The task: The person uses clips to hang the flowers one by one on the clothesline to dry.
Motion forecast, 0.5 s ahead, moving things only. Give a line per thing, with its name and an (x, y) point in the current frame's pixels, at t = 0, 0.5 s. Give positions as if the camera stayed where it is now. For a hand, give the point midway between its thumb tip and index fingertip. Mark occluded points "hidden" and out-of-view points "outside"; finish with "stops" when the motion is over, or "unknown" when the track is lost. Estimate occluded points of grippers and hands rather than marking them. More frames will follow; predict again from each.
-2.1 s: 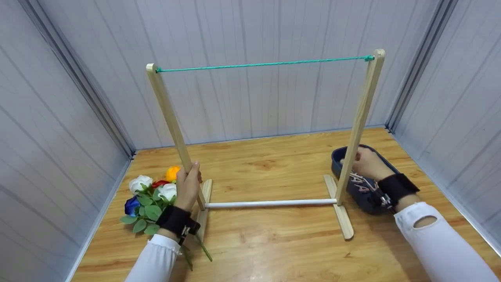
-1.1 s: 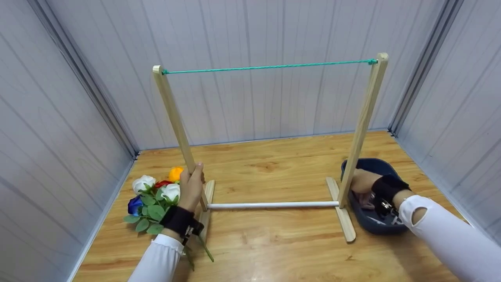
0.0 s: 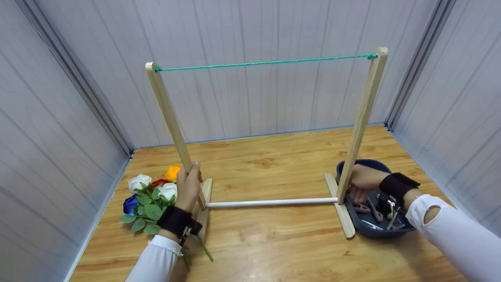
right hand: (341, 182) (361, 180)

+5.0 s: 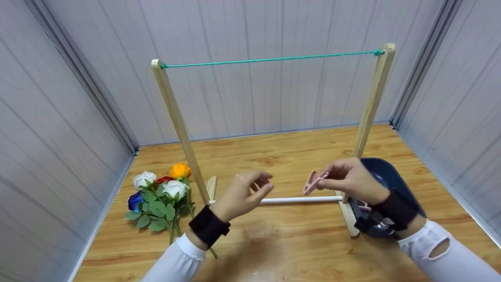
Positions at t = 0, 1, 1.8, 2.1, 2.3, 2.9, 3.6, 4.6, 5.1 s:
pink clothespin: (314, 183) (289, 189) (290, 203) (290, 204) (289, 204) (288, 207) (291, 207) (293, 211) (292, 211)
left hand: (270, 181) (286, 194) (284, 205) (283, 207) (283, 207) (279, 200) (224, 203) (193, 222) (193, 217)
right hand: (316, 182) (295, 186) (288, 202) (288, 204) (290, 206) (293, 209) (297, 209) stops

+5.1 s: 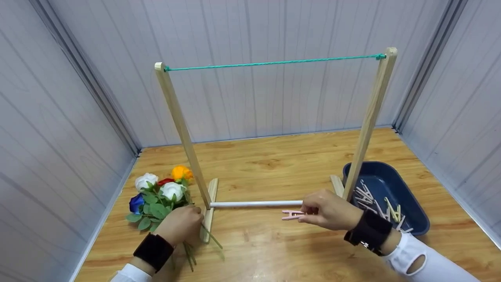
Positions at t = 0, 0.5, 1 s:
orange rose with stem: (187, 196) (187, 189) (196, 189)
left hand: (194, 220) (203, 198) (197, 173)

